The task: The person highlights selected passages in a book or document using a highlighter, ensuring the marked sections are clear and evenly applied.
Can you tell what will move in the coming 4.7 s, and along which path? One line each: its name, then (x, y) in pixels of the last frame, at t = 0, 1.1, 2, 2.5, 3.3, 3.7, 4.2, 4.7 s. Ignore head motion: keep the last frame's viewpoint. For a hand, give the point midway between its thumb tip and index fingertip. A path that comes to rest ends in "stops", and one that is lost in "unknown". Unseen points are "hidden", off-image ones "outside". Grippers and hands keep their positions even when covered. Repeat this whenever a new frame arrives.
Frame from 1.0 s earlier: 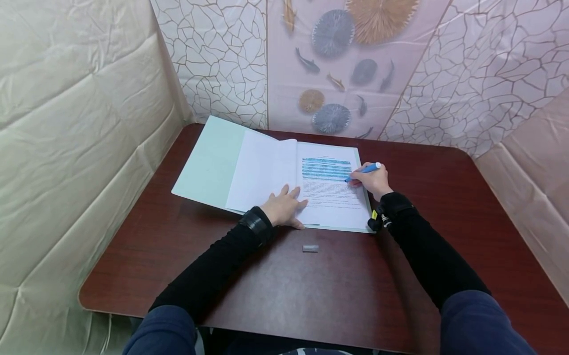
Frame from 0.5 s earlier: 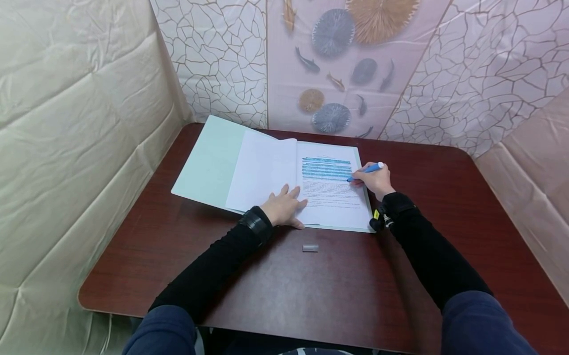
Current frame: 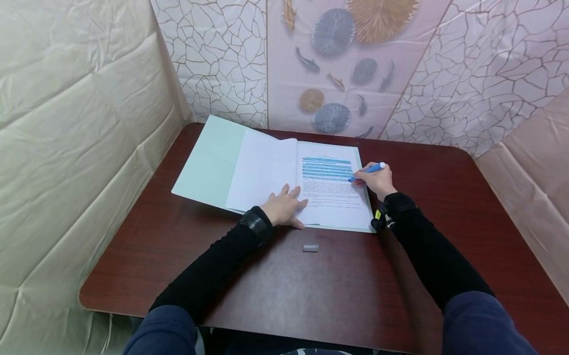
blue highlighter: (368, 172) (371, 172) (373, 172) (366, 169) (327, 170) (325, 172) stops
right hand: (362, 174) (365, 174) (366, 175) (358, 167) (320, 169) (319, 171) stops

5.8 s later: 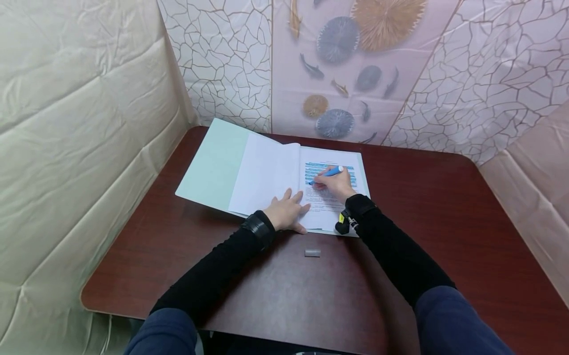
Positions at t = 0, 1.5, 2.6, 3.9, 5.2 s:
blue highlighter: (327, 175) (331, 175) (335, 176) (340, 176) (344, 176)
right hand: (322, 177) (325, 177) (330, 177) (334, 179) (338, 179)

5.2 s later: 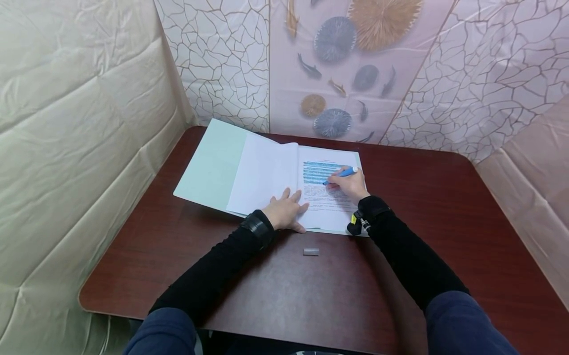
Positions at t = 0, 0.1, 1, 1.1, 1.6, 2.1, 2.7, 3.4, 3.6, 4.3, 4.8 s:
blue highlighter: (341, 176) (342, 175) (344, 176) (345, 176) (347, 176) (349, 176) (352, 176) (354, 176) stops
right hand: (336, 178) (336, 178) (339, 178) (340, 178) (341, 178) (343, 178) (345, 178) (347, 178) stops

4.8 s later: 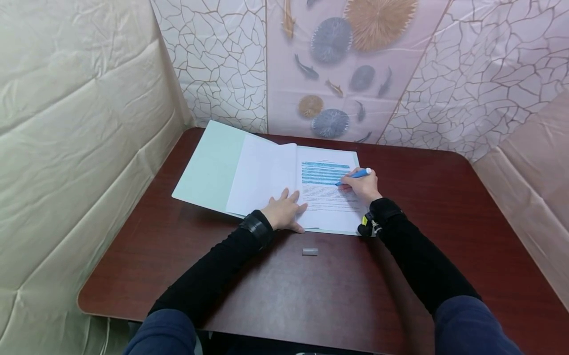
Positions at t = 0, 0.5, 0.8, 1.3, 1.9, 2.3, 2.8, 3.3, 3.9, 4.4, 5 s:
blue highlighter: (356, 177) (358, 177) (360, 177) (362, 177) (365, 177) (366, 177) (368, 177) (371, 178) (374, 178) (365, 170) (326, 172)
right hand: (348, 179) (350, 179) (353, 179) (354, 179) (358, 180) (359, 179) (361, 179) (364, 179) (367, 180) (356, 168) (320, 172)

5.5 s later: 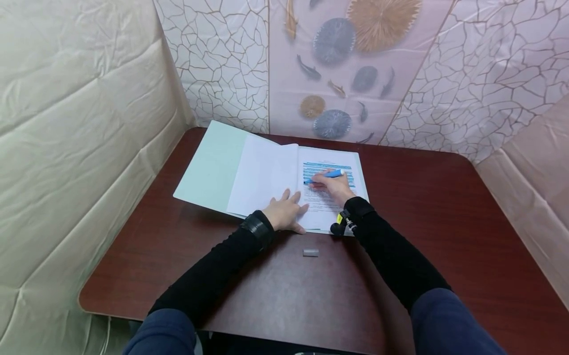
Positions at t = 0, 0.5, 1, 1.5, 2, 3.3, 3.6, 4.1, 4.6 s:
blue highlighter: (325, 177) (323, 177) (322, 176) (323, 176) (325, 176) (333, 171) (344, 168) (355, 166) (361, 164)
right hand: (319, 176) (317, 177) (317, 177) (317, 178) (319, 178) (327, 170) (336, 166) (349, 161) (357, 159)

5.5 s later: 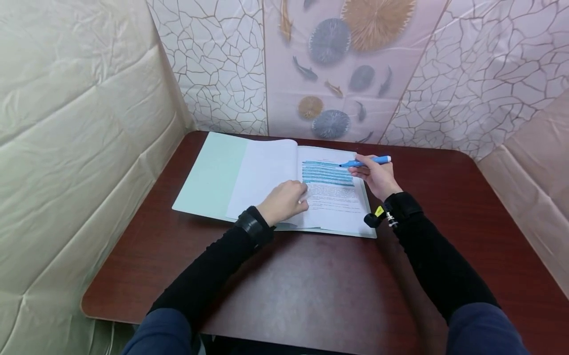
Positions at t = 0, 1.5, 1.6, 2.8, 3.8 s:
blue highlighter: (366, 162) (356, 167) (356, 167) (350, 168) (343, 173)
left hand: (309, 201) (309, 185) (309, 185) (312, 186) (314, 188)
right hand: (361, 158) (353, 160) (353, 160) (347, 163) (340, 170)

